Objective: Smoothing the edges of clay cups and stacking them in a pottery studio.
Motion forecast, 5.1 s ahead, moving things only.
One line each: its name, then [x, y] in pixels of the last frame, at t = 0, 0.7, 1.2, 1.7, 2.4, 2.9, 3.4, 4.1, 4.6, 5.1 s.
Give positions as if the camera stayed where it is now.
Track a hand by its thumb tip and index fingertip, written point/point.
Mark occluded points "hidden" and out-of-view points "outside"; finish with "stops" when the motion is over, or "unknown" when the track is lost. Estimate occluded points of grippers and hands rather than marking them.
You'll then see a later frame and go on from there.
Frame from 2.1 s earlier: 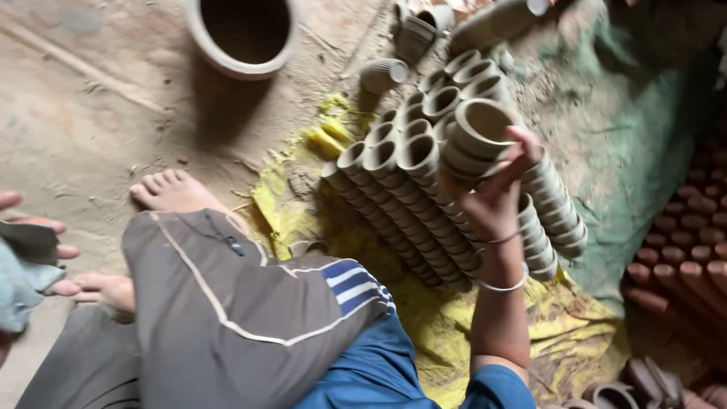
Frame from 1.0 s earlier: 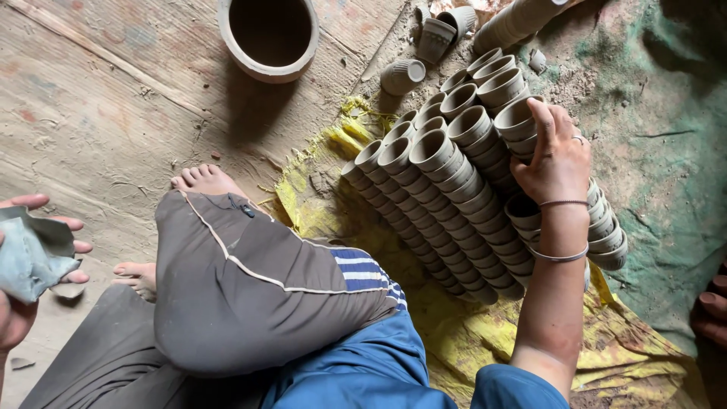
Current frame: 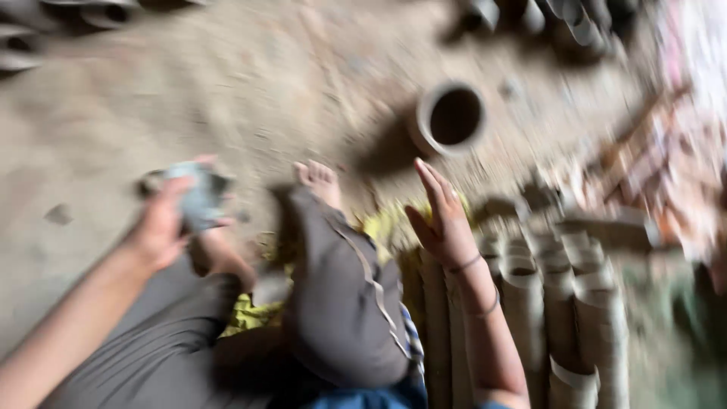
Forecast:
grey-blue sandpaper piece: [195, 195] [274, 206] hidden hidden [404, 203] [421, 180] [419, 181] [385, 218] [352, 226] [320, 179]
long wooden plank with upturned cups: hidden outside outside outside outside [62, 406] outside outside stops
ribbed grey clay cup: hidden outside outside outside outside [73, 353] outside outside outside [179, 314]
left hand: [187, 176]/[212, 158] [96, 250]/[81, 238] outside [12, 379]/[14, 377] [74, 366]/[83, 358] outside outside [161, 404]/outside [218, 408]/outside [203, 313]/[173, 306]
right hand: [407, 210]/[418, 165] [278, 184]/[260, 170] unknown

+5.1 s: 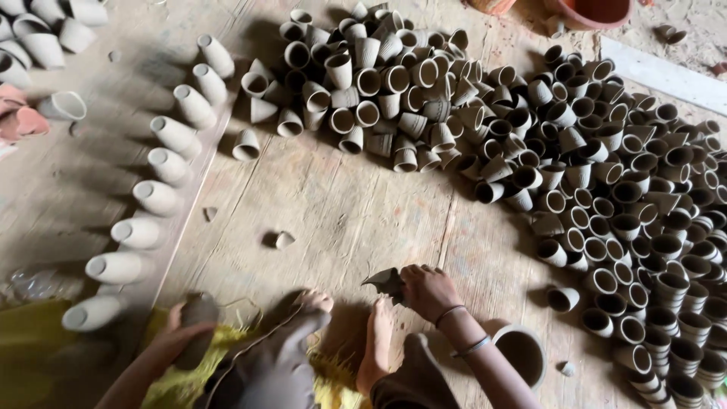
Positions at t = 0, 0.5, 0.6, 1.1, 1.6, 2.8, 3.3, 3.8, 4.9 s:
grey-blue sandpaper piece: [386, 283] [350, 283] [354, 278] [361, 269] [311, 200] [377, 273] [366, 266] [366, 263] [373, 267]
ribbed grey clay cup: [200, 315] [333, 262] [333, 256] [325, 238] [319, 244] hidden hidden hidden hidden
left hand: [213, 328]/[194, 310] [346, 251]/[341, 260] [343, 242]/[340, 258] [361, 253]/[358, 246] [295, 200]/[296, 201] [372, 284]/[369, 250] [378, 273]/[381, 239] [366, 283]/[375, 251] [369, 258]/[371, 256]
right hand: [403, 287]/[403, 279] [367, 282]/[372, 284] [369, 281]/[373, 283] [378, 269]/[375, 264] [319, 265]/[320, 232] [399, 267]/[371, 264] [380, 265]/[362, 258] [381, 271]/[360, 273] [389, 281]/[376, 278]

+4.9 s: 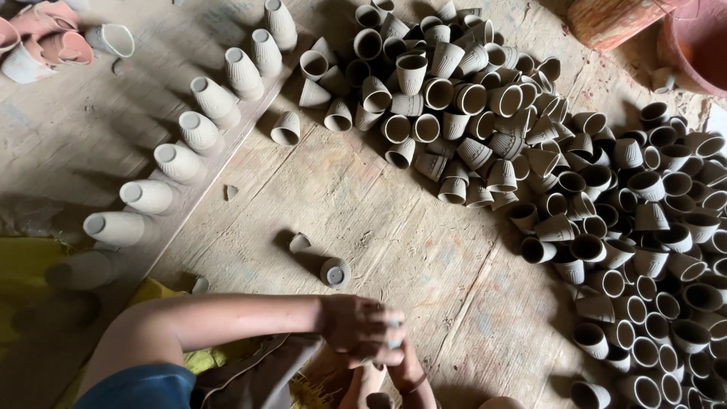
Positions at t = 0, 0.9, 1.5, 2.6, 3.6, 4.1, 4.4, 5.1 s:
grey-blue sandpaper piece: [392, 334] [381, 338] [357, 334] [375, 322] [369, 308] [329, 262] [334, 262] [385, 329]
ribbed grey clay cup: hidden hidden [372, 343] [384, 326] [397, 322] stops
ribbed grey clay cup: [335, 272] [335, 272] [335, 272] [335, 272] [335, 272] [335, 272] [343, 285] [397, 335]
left hand: [389, 324]/[391, 317] [371, 362]/[394, 350] [357, 316]/[368, 314] [374, 309]/[388, 303] [373, 282]/[369, 298] [325, 240]/[337, 240] [328, 241]/[341, 240] [390, 316]/[400, 297]
right hand: [402, 331]/[388, 322] [394, 329]/[375, 325] [481, 363]/[370, 318] [394, 314]/[387, 319] [401, 321]/[416, 313] [364, 325]/[392, 294] [329, 303]/[335, 277] [400, 328]/[381, 318]

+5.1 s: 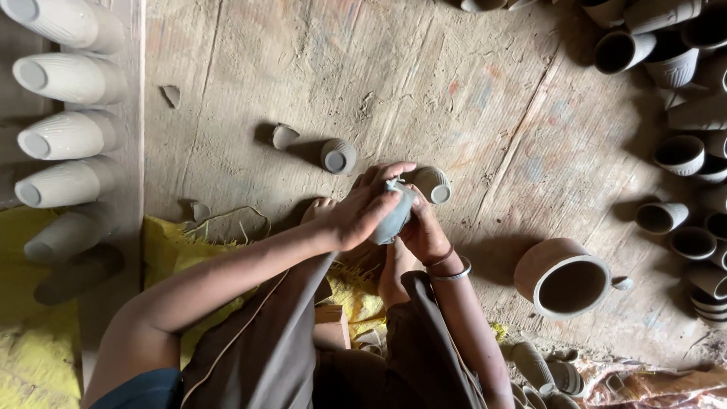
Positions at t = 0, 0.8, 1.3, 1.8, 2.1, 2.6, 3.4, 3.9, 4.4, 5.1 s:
grey-blue sandpaper piece: [393, 211] [380, 213] [392, 221] [401, 203] [403, 214] [352, 166] [322, 144] [342, 177] [395, 216] [387, 196]
ribbed grey clay cup: [409, 216] [398, 213] hidden hidden hidden [435, 180] [440, 195] stops
ribbed grey clay cup: [337, 156] [337, 156] [337, 156] [337, 156] [337, 156] [337, 156] [337, 156] [379, 199] [400, 209] [397, 200]
left hand: [394, 198]/[408, 165] [395, 204]/[407, 182] [396, 235]/[408, 214] [405, 204]/[401, 204] [393, 241]/[407, 225] [346, 139]/[360, 146] [304, 118]/[326, 113] [334, 163]/[348, 141] [392, 200]/[405, 167] [388, 181]/[402, 162]
right hand: [418, 197]/[396, 187] [399, 213]/[406, 187] [416, 192]/[406, 183] [421, 188]/[408, 185] [430, 196]/[413, 190] [426, 187]/[451, 172] [360, 200]/[365, 156] [401, 187]/[387, 182] [410, 189]/[387, 191] [407, 186]/[416, 175]

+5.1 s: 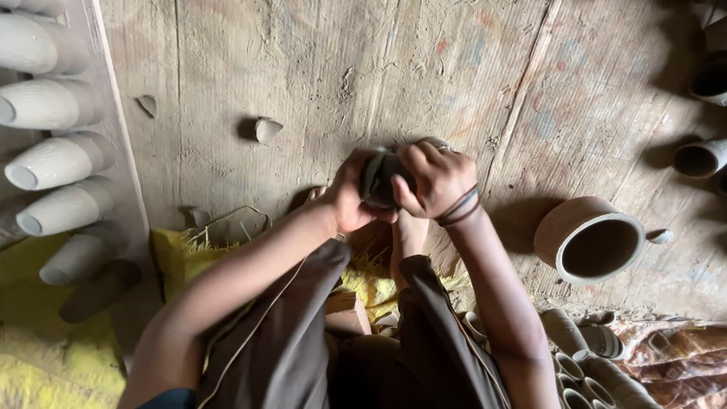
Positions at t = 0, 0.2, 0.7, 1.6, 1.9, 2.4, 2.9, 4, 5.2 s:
grey-blue sandpaper piece: [375, 177] [388, 179] [373, 165] [366, 195] [343, 189] [284, 182] [263, 205] [314, 141] hidden
ribbed grey clay cup: [434, 147] [434, 147] [434, 147] [434, 147] [434, 147] [418, 163] [400, 173] [524, 293] outside
ribbed grey clay cup: [441, 168] [441, 168] [441, 168] [441, 168] [441, 168] [424, 167] [403, 181] [517, 302] outside
ribbed grey clay cup: [390, 180] [409, 180] [390, 176] [396, 197] [454, 180] [433, 171] [411, 190] [512, 314] outside
left hand: [373, 161]/[387, 137] [388, 176]/[399, 147] [375, 168]/[394, 143] [368, 165]/[384, 169] [335, 166]/[355, 169] [273, 167]/[284, 159] [252, 188]/[258, 187] [314, 113]/[320, 102] unknown
right hand: [397, 163]/[408, 149] [419, 169]/[405, 157] [407, 162]/[408, 150] [403, 194]/[415, 173] [445, 177]/[473, 166] [416, 177]/[443, 151] [407, 190]/[422, 166] [496, 301]/[550, 293] outside

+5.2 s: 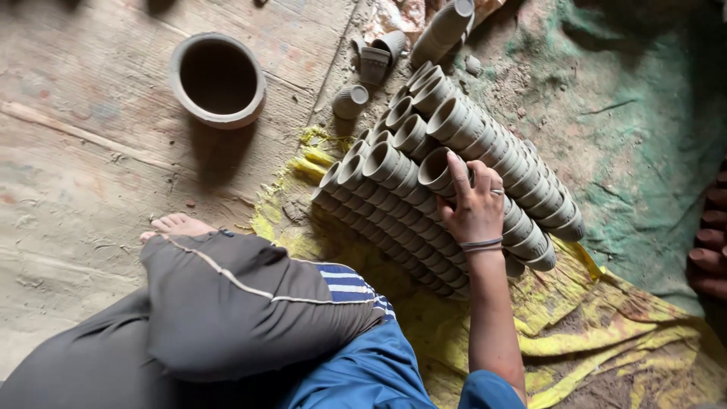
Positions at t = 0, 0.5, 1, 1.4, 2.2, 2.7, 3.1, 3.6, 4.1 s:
grey-blue sandpaper piece: hidden hidden hidden [136, 242] [210, 261] [214, 263] [204, 311] [199, 302] [186, 295]
ribbed grey clay cup: [441, 170] [410, 138] hidden hidden hidden hidden hidden hidden hidden
patterned grey clay cup: hidden hidden outside outside outside outside outside outside [182, 268]
right hand: [444, 199]/[453, 155] [402, 188]/[422, 137] [289, 162]/[250, 103] [193, 254]/[151, 204] [218, 240]/[211, 236] [222, 242]/[216, 237] [213, 281]/[209, 269] [213, 280]/[214, 269] [200, 276]/[200, 260]

